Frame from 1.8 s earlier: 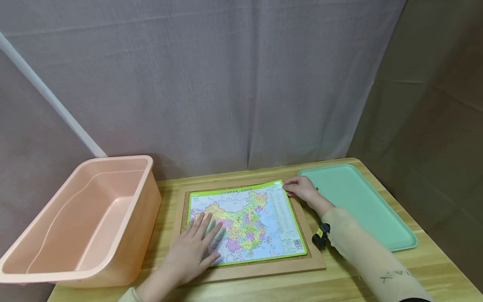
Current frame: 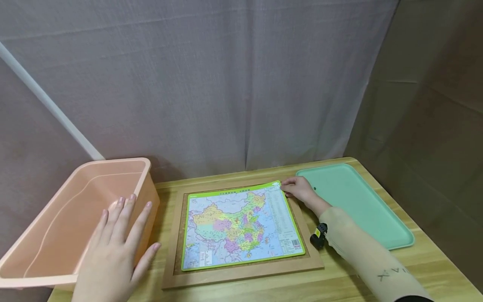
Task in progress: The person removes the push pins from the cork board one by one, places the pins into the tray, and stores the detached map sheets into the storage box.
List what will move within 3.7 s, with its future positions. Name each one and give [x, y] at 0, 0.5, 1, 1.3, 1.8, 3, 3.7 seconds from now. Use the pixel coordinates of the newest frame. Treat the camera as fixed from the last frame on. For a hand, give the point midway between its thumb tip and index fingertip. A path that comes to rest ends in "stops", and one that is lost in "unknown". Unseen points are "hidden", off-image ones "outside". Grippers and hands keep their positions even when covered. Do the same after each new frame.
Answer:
left hand: [165, 222] [147, 227] [130, 232] [125, 236] [112, 251] [101, 259] [100, 259]

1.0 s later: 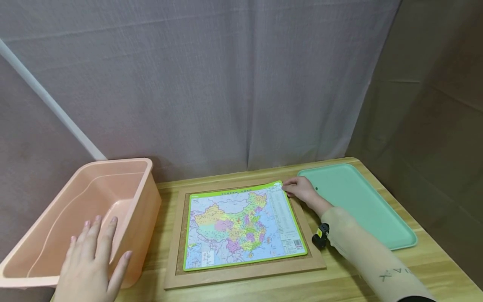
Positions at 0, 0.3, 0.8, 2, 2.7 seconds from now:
left hand: [133, 232] [128, 236] [114, 250] [104, 259] [102, 259]

